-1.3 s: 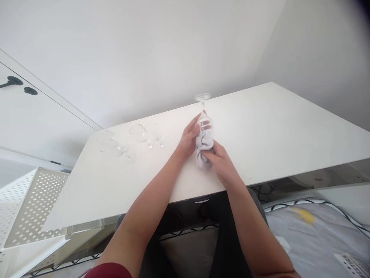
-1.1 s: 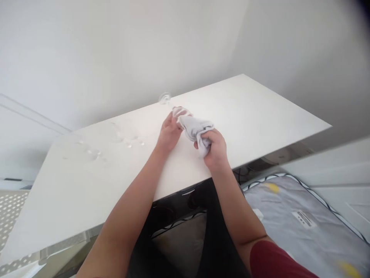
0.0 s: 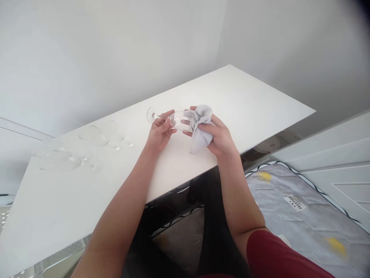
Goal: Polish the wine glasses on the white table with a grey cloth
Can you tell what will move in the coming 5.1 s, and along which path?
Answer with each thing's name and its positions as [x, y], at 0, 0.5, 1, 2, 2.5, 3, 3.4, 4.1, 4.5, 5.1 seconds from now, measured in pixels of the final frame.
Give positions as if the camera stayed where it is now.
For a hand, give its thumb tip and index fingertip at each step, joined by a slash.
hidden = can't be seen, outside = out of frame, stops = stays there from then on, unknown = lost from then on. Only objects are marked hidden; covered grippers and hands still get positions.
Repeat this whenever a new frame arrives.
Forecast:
grey cloth: [200, 127] [211, 124] [215, 127] [195, 119] [204, 122] [181, 123] [179, 127] [175, 147] [172, 144] [171, 138]
clear wine glass: [175, 120] [192, 124] [198, 125] [190, 128] [197, 135] [181, 115] [173, 118] [156, 128] [153, 127] [149, 125]
left hand: [170, 119]/[173, 112] [181, 130]/[186, 122] [182, 122]/[182, 123] [184, 130]/[179, 145] [193, 139]/[181, 152] [186, 126]/[178, 136] [186, 130]/[177, 130] [142, 123]/[165, 117] [135, 119]/[161, 116] [129, 116]/[153, 110]
right hand: [198, 122]/[192, 110] [202, 122]/[200, 120] [209, 120]/[203, 121] [210, 112]/[188, 111] [199, 124]/[194, 127] [179, 125]/[187, 99] [175, 127]/[176, 120] [157, 141]/[158, 150] [155, 141]/[155, 148] [172, 128]/[171, 130]

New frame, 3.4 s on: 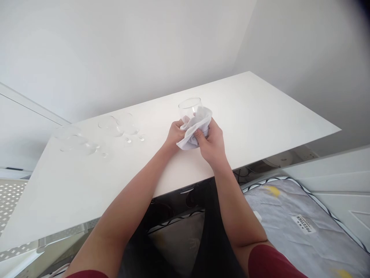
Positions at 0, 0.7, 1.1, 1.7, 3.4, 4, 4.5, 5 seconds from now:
grey cloth: [195, 127] [189, 147] [187, 144] [185, 137] [171, 136] [182, 134] [192, 132] [184, 149]
clear wine glass: [190, 117] [172, 125] [169, 124] [165, 121] [178, 122] [177, 121] [190, 123] [186, 130]
left hand: [201, 132]/[190, 130] [161, 119]/[182, 115] [154, 114]/[178, 114] [148, 110]/[170, 108] [167, 106]/[186, 112] [162, 104]/[179, 103] [178, 113]/[196, 110] [173, 110]/[200, 122]
right hand: [193, 127]/[193, 120] [173, 138]/[171, 147] [171, 138]/[168, 145] [189, 127]/[186, 129] [178, 147]/[160, 151] [182, 135]/[178, 128] [188, 136]/[187, 127] [183, 139]/[183, 136]

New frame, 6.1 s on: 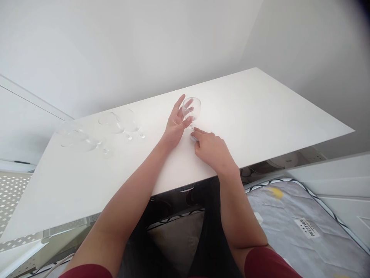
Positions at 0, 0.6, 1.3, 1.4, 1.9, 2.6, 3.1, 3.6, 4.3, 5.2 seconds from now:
grey cloth: [195, 138] [210, 130] [210, 127] [211, 128] [210, 128] [200, 122] [195, 120] [184, 124] [188, 120] [187, 126]
clear wine glass: [191, 114] [217, 103] [214, 98] stops
clear wine glass: [133, 124] [133, 124] [133, 124] [133, 124] [142, 113] [189, 115] [185, 113] [182, 110] [188, 107] [183, 110]
left hand: [192, 114]/[189, 97] [174, 109]/[175, 113] [136, 147]/[134, 146] [133, 144]/[132, 142] [135, 115]/[148, 113] [189, 109]/[193, 109] [183, 109]/[189, 106] [180, 109]/[186, 106] [182, 109]/[179, 106] [178, 106]/[187, 101]
right hand: [202, 143]/[192, 140] [215, 135]/[209, 125] [214, 132]/[208, 125] [213, 132]/[208, 125] [210, 130]/[209, 128] [195, 127]/[193, 117] [203, 124]/[196, 117] [184, 138]/[180, 115] [194, 135]/[183, 111] [186, 133]/[182, 119]

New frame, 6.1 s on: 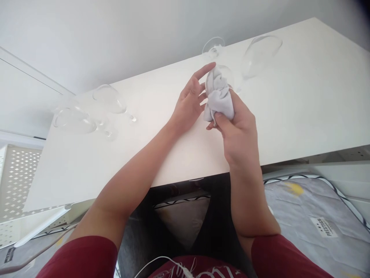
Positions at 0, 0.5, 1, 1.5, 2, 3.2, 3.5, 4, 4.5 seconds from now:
grey cloth: [219, 98] [221, 104] [224, 99] [221, 105] [224, 104] [285, 84] [227, 98] [244, 89] [229, 102]
clear wine glass: [218, 75] [210, 84] [216, 82] [207, 86] [214, 84] [223, 113] [218, 106] [223, 103] [219, 110]
left hand: [198, 74]/[215, 64] [208, 82]/[215, 69] [218, 91]/[223, 72] [214, 87]/[218, 75] [213, 87]/[218, 71] [230, 113]/[235, 113] [221, 104]/[214, 114] [208, 86]/[221, 114] [214, 88]/[229, 114]
right hand: [216, 110]/[213, 87] [231, 98]/[218, 105] [223, 104]/[221, 90] [224, 103]/[214, 97] [228, 101]/[222, 96] [247, 107]/[249, 82] [227, 111]/[223, 94] [234, 114]/[242, 92] [222, 123]/[225, 115]

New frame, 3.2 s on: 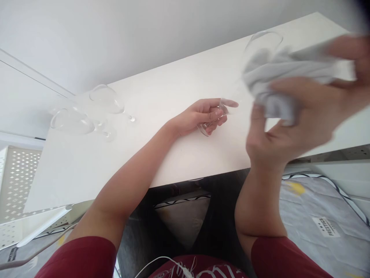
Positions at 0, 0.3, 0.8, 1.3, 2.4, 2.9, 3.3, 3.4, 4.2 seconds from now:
grey cloth: [286, 81] [226, 97] [243, 87] [228, 100] [247, 91] [229, 99] [224, 105] [227, 98] [206, 112]
clear wine glass: [223, 112] [217, 105] [222, 102] [218, 108] [224, 97] [217, 108] [217, 103] [217, 100] [220, 91]
left hand: [229, 112]/[234, 111] [220, 103]/[213, 113] [206, 84]/[220, 113] [213, 87]/[228, 113] [216, 92]/[224, 96] [219, 99]/[220, 113] unknown
right hand: [246, 106]/[249, 80] [226, 110]/[222, 92] [233, 112]/[241, 90] [221, 122]/[224, 114] [235, 110]/[244, 89] [222, 115]/[225, 100] [220, 119]/[220, 105] [225, 114]/[226, 98] [211, 123]/[204, 114]

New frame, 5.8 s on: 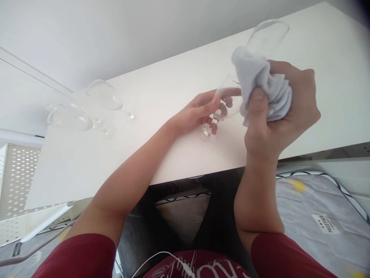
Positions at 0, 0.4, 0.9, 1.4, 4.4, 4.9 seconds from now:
grey cloth: [260, 85] [214, 95] [215, 111] [222, 118] [266, 116] [243, 123]
clear wine glass: [228, 100] [220, 79] [218, 79] [211, 81] [207, 77] [210, 77]
left hand: [225, 93]/[237, 101] [208, 76]/[224, 88] [218, 85]/[231, 69] [186, 68]/[231, 70] [191, 68]/[225, 49] [173, 75]/[204, 56]
right hand: [254, 95]/[261, 65] [223, 110]/[215, 92] [209, 115]/[213, 112] [221, 108]/[208, 114] [274, 94]/[266, 112] [259, 86]/[238, 112]

